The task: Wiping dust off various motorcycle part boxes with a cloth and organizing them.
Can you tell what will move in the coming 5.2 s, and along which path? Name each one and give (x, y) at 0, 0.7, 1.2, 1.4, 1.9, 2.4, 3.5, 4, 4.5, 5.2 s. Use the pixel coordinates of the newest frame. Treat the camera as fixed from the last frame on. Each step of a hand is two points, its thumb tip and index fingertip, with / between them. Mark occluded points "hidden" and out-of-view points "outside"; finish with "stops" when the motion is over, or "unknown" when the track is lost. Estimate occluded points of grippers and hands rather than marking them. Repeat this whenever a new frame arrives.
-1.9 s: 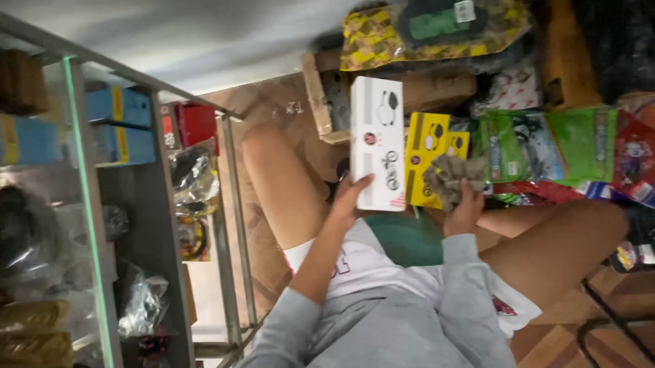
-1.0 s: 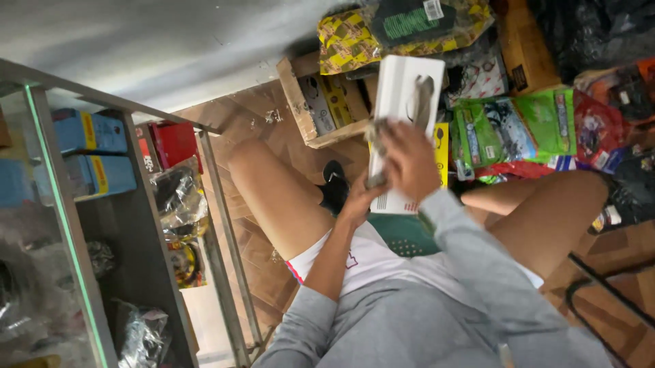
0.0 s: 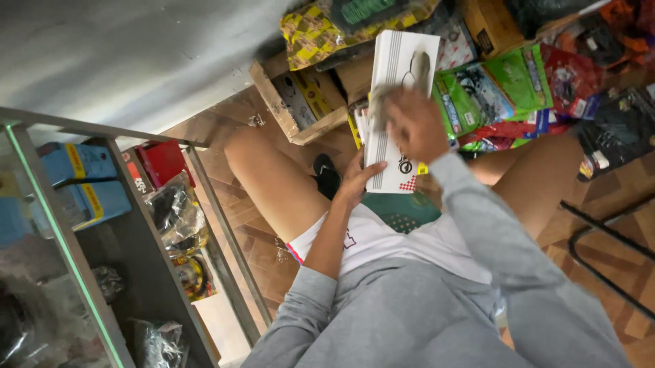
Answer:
white motorcycle mirror box: (400, 102) (396, 104) (390, 111) (395, 120) (406, 122) (411, 136) (389, 112) (370, 117) (383, 140) (300, 112)
gray-brown dusting cloth: (384, 104) (373, 89) (358, 106) (363, 79) (423, 39) (400, 54) (423, 97) (402, 92) (417, 65) (378, 123)
left hand: (386, 168)/(376, 147) (382, 167)/(379, 156) (376, 168)/(373, 162) (381, 165)/(373, 151) (387, 170)/(379, 153) (387, 173)/(383, 159) (386, 167)/(377, 146) (362, 145)/(357, 129) (370, 164)/(370, 147) (300, 121)/(312, 115)
right hand: (384, 121)/(382, 100) (366, 139)/(365, 131) (356, 155)/(360, 144) (363, 124)/(372, 119) (420, 43)/(428, 31) (403, 63)/(404, 43) (396, 115)/(413, 95) (395, 133)/(404, 97) (398, 102)/(416, 58) (363, 159)/(379, 131)

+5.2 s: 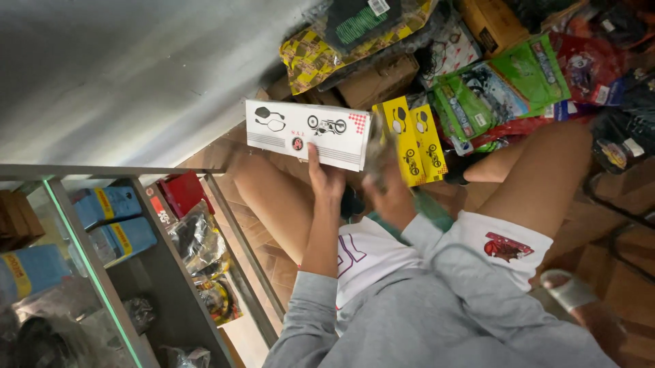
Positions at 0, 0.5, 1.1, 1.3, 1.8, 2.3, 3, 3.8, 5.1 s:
white motorcycle mirror box: (308, 134) (317, 130) (360, 131) (372, 132) (352, 121) (368, 151) (374, 147) (355, 141) (343, 136)
gray-brown dusting cloth: (378, 143) (377, 139) (426, 123) (411, 138) (372, 144) (361, 67) (390, 73) (359, 172) (413, 185)
left hand: (307, 143)/(321, 136) (321, 141)/(331, 138) (353, 154)/(356, 145) (366, 153)/(359, 144) (360, 142)/(357, 136) (328, 144)/(346, 140) (327, 144)/(356, 148) (324, 153)/(340, 146) (332, 146)/(340, 142)
right hand: (364, 178)/(381, 150) (367, 172)/(381, 137) (438, 119)/(432, 110) (385, 163)/(397, 136) (357, 175)/(377, 133) (365, 99)/(367, 60) (395, 99)/(395, 67) (373, 183)/(362, 178) (406, 187)/(404, 181)

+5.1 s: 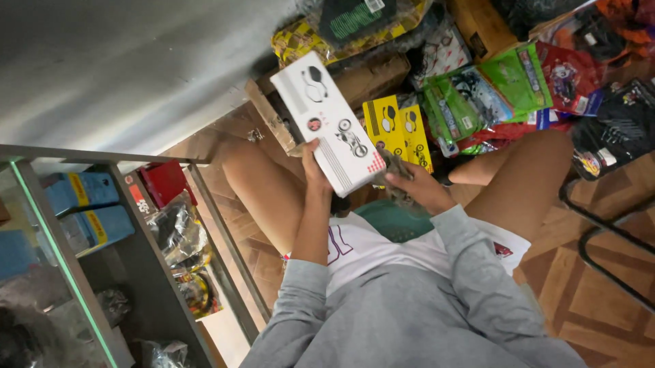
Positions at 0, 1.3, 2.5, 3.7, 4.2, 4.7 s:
white motorcycle mirror box: (327, 124) (353, 125) (444, 117) (422, 150) stops
gray-brown dusting cloth: (396, 174) (359, 204) (461, 154) (441, 169) (436, 168) (434, 151)
left hand: (316, 134)/(324, 130) (345, 162)/(344, 139) (342, 148)/(341, 141) (349, 149)/(349, 146) stops
right hand: (389, 176)/(388, 170) (416, 162)/(395, 154) (444, 150)/(457, 147) (434, 168)/(444, 160) (428, 167)/(437, 155) (427, 159)/(436, 150)

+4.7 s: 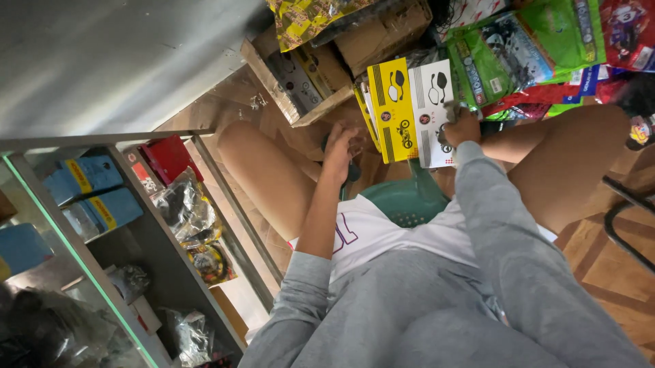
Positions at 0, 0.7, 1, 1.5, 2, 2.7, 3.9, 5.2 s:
white motorcycle mirror box: (433, 113) (426, 95) stops
gray-brown dusting cloth: (451, 116) (364, 177) (368, 176) (377, 185) (374, 185) (377, 177) stops
white motorcycle mirror box: (296, 82) (296, 82) (296, 82) (296, 82) (296, 82) (296, 82) (301, 98) (297, 99)
left hand: (356, 127)/(353, 121) (360, 125)/(357, 120) (354, 113)/(351, 112) (335, 108)/(326, 110) (309, 109)/(290, 114) (294, 114)/(299, 109) (316, 122)/(308, 125) (316, 122)/(311, 132)
right hand: (443, 125)/(453, 114) (365, 179)/(378, 177) (371, 186)/(377, 170) (379, 194)/(383, 179) (376, 195)/(379, 177) (378, 185)/(381, 171) stops

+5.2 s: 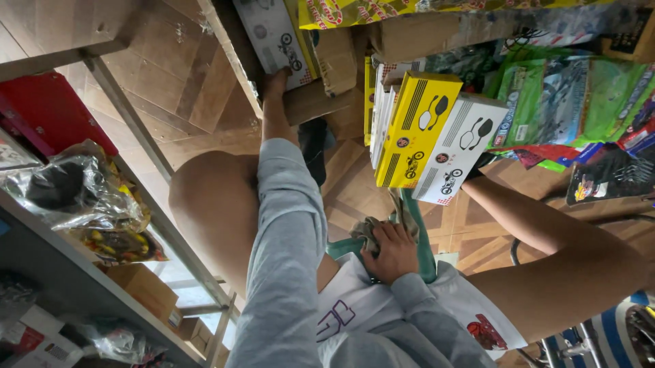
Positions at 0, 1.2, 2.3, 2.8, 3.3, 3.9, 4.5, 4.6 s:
gray-brown dusting cloth: (368, 232) (367, 229) (375, 195) (469, 288) (596, 250) (605, 224) (495, 230) (579, 211)
white motorcycle mirror box: (274, 39) (283, 36) (348, 144) (444, 260) (475, 284) (473, 256) (478, 250) (473, 249)
left hand: (292, 70)/(278, 74) (297, 62)/(288, 63) (347, 159)/(334, 144) (389, 275)/(381, 225) (385, 287)/(406, 234) (377, 274)/(391, 215) (386, 266)/(399, 209) (385, 266)/(394, 212)
right hand: (363, 246)/(373, 233) (366, 242)/(375, 225) (380, 202)/(387, 187) (459, 294)/(472, 284) (599, 255)/(642, 251) (556, 236)/(630, 229) (471, 243)/(534, 240) (531, 224)/(623, 216)

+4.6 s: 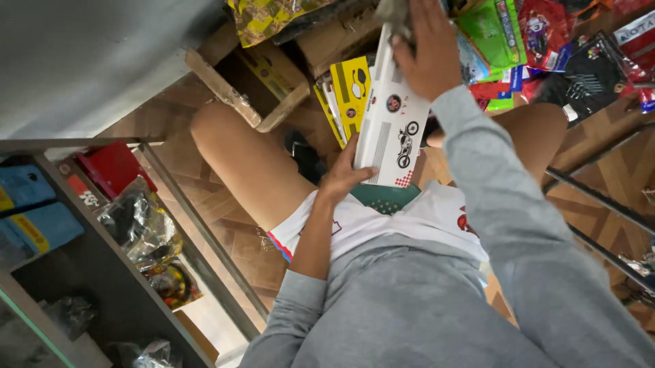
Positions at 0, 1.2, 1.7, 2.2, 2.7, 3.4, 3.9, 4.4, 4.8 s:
gray-brown dusting cloth: (395, 14) (358, 117) (416, 13) (407, 17) (442, 23) (389, 117) (420, 31) (345, 61) (396, 109)
white motorcycle mirror box: (398, 102) (397, 83) (406, 105) (410, 110) (414, 114) (336, 84) (387, 102) (358, 126) (335, 112)
left hand: (371, 175)/(359, 137) (377, 169)/(370, 142) (376, 177)/(372, 141) (379, 178)/(373, 140) (377, 178)/(372, 142) (349, 145)/(328, 123) (374, 189)/(377, 151) (356, 146)/(352, 134) (335, 135)/(325, 126)
right hand: (393, 46)/outside (357, 135)/(362, 123) (440, 4)/(436, 14) (411, 19)/(416, 9) (435, 20)/(442, 29) (371, 126)/(384, 116) (402, 47)/(413, 33) (347, 87)/(351, 74) (381, 146)/(378, 123)

